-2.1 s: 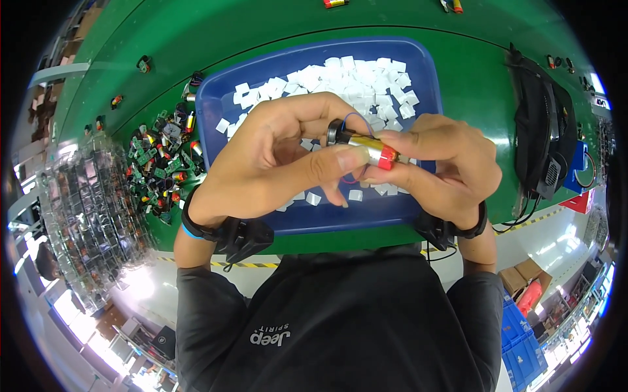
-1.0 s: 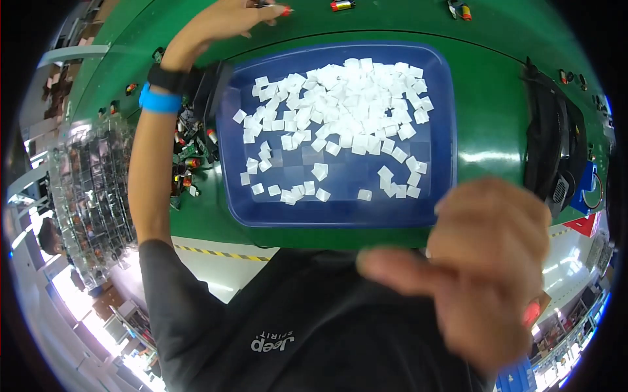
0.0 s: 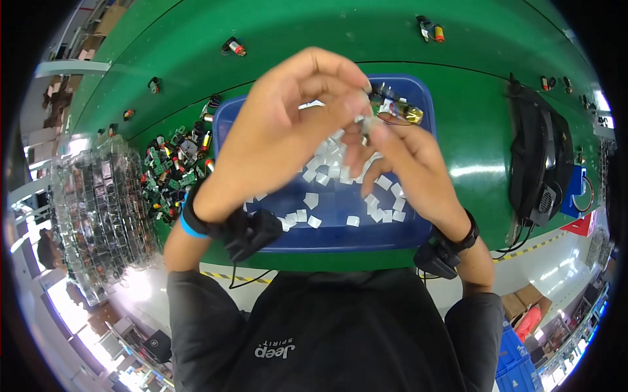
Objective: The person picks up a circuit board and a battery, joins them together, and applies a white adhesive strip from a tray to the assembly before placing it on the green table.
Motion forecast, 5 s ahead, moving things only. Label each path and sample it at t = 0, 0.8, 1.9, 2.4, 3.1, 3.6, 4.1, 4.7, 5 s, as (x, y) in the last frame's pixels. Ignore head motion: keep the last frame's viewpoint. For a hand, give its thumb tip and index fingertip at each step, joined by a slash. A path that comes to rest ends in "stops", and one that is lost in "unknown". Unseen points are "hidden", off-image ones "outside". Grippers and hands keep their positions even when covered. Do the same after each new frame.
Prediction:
circuit board with gold and red battery: (391, 108) (356, 143) (359, 167) (350, 167) (339, 161) (346, 156) (352, 147) (362, 179) (364, 183)
left hand: (354, 99)/(355, 79) (352, 160)/(352, 139) (332, 164)/(344, 150) (334, 179)/(346, 150) (344, 171)/(361, 139) (354, 178)/(363, 148) (351, 164)/(348, 120) (349, 189)/(363, 150) (349, 196)/(360, 156)
right hand: (365, 132)/(346, 141) (372, 158)/(374, 155) (363, 184)/(363, 156) (371, 179)/(370, 158) (369, 180)/(374, 165) (380, 164)/(380, 154) (380, 186)/(394, 154) (367, 195)/(372, 167) (365, 197)/(367, 166)

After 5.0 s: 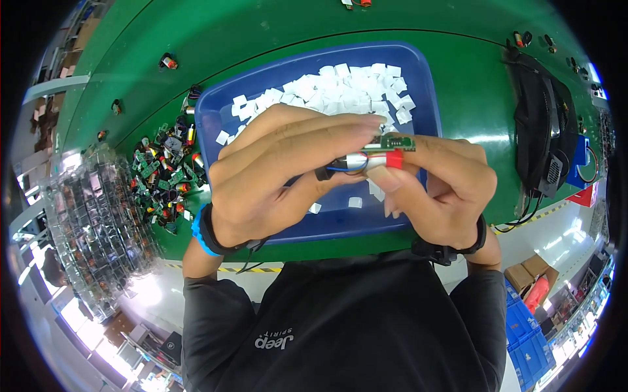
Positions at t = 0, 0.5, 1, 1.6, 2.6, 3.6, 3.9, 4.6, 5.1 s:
circuit board with gold and red battery: (367, 159) (334, 58) (268, 41) (212, 35) stops
circuit board with gold and red battery: (357, 3) (357, 3) outside (367, 74) (339, 81) (357, 139) (340, 149) (342, 122) (342, 127)
left hand: (351, 176)/(360, 127) (335, 67)/(323, 41) outside (347, 107)/(358, 65) (346, 122)/(342, 103) (331, 139)/(338, 126) (336, 131)/(351, 116) (338, 147)/(356, 105) (355, 145)/(361, 105)
right hand: (369, 175)/(368, 139) (365, 144)/(352, 112) (368, 140)/(355, 122) (389, 98)/(378, 69) (398, 94)/(405, 75) (374, 145)/(377, 123) (370, 153)/(373, 143) (381, 134)/(370, 120) (387, 145)/(376, 117)

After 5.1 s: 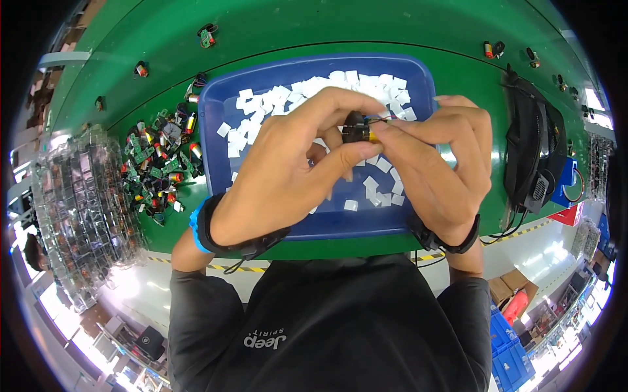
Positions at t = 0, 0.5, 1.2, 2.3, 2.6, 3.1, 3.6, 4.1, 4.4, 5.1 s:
circuit board with gold and red battery: (363, 129) (370, 103) (371, 121) (215, 59) (188, 54) stops
circuit board with gold and red battery: (198, 84) (198, 84) (198, 84) (188, 63) (354, 112) (411, 89) (369, 104) (372, 110) (369, 112) (370, 152)
left hand: (364, 149)/(372, 112) (358, 130)/(369, 88) (360, 125)/(371, 95) (182, 57)/(187, 41) (319, 106)/(345, 89) (347, 137)/(358, 101) (350, 145)/(349, 112) (351, 139)/(360, 111) (349, 132)/(354, 107) (349, 156)/(360, 146)
right hand: (391, 151)/(388, 124) (389, 147)/(413, 126) (376, 138)/(364, 133) (348, 194)/(326, 163) (346, 170)/(332, 141) (397, 119)/(377, 121) (388, 121)/(384, 110) (382, 136)/(386, 122) (394, 157)/(390, 140) (382, 161)/(387, 140)

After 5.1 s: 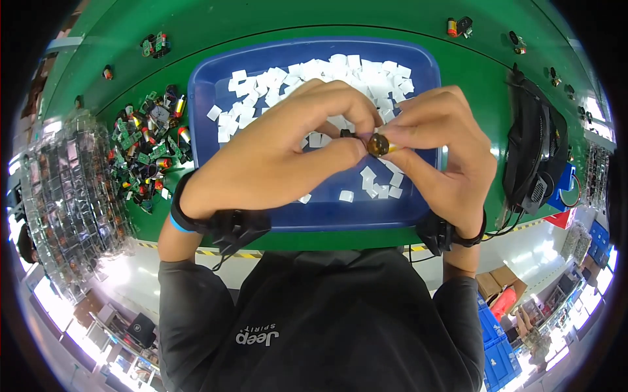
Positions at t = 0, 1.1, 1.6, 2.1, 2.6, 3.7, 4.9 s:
circuit board with gold and red battery: (373, 143) (363, 130) (378, 125) (385, 103) (400, 129) (323, 26) outside
circuit board with gold and red battery: (458, 26) (458, 26) (458, 26) (458, 26) (458, 26) (458, 26) (383, 102)
left hand: (350, 146)/(363, 136) (359, 147)/(379, 118) (378, 154)/(383, 113) (375, 130)/(377, 85) (381, 147)/(392, 97) (333, 42)/(322, 26) (334, 105)/(380, 62)
right hand: (385, 154)/(393, 131) (395, 146)/(398, 129) (397, 141)/(393, 129) (403, 148)/(426, 126) (386, 149)/(406, 133) (389, 142)/(368, 134) (395, 126)/(397, 121)

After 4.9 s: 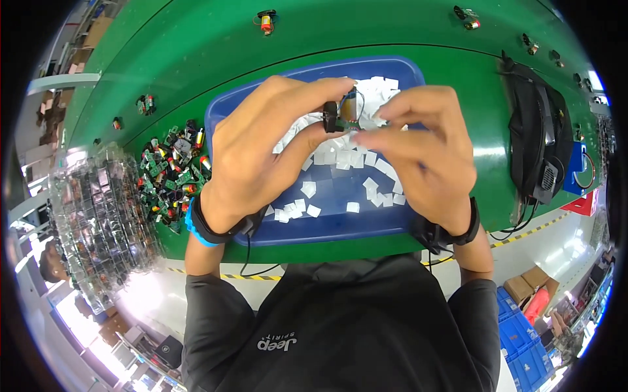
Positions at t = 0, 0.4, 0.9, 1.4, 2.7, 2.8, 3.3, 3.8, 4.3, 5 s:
circuit board with gold and red battery: (345, 116) (337, 110) (355, 119) (344, 129) (351, 154) (351, 150) (341, 156) (331, 151) (329, 151) (351, 123)
left hand: (318, 125)/(342, 83) (313, 138)/(339, 125) (329, 148)/(338, 120) (341, 154)/(341, 126) (335, 174)/(340, 152) (337, 177)/(340, 149) (333, 183)/(339, 137) (329, 164)/(344, 138) (330, 153)/(349, 134) (348, 151)/(349, 123)
right hand: (375, 135)/(371, 130) (381, 140)/(381, 109) (379, 136)/(380, 125) (378, 142)/(380, 134) (371, 163)/(369, 137) (373, 160)/(370, 136) (364, 186)/(357, 156) (363, 185)/(353, 156) (366, 175)/(357, 157) (379, 132)/(374, 113)

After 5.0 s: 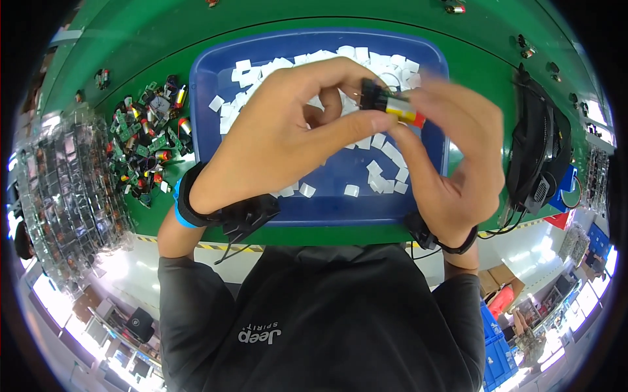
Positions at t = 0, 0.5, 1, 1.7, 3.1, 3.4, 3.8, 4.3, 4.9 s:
circuit board with gold and red battery: (391, 104) (402, 111) (399, 130) outside hidden hidden outside stops
circuit board with gold and red battery: hidden hidden hidden hidden (152, 95) (291, 90) (371, 83) (385, 82) (377, 93)
left hand: (369, 133)/(371, 101) (373, 132)/(380, 84) (375, 140)/(384, 98) (286, 13)/(284, 3) (145, 115)/(142, 103) (234, 101)/(242, 85) (328, 110)/(373, 106) (355, 120)/(349, 90) (355, 134)/(367, 93)
right hand: (409, 119)/(419, 99) (397, 139)/(405, 119) (395, 143)/(394, 128) (373, 138)/(395, 74) (363, 153)/(361, 127) (371, 140)/(351, 122) (397, 99)/(371, 87) (402, 104)/(404, 85) (395, 115)/(406, 95)

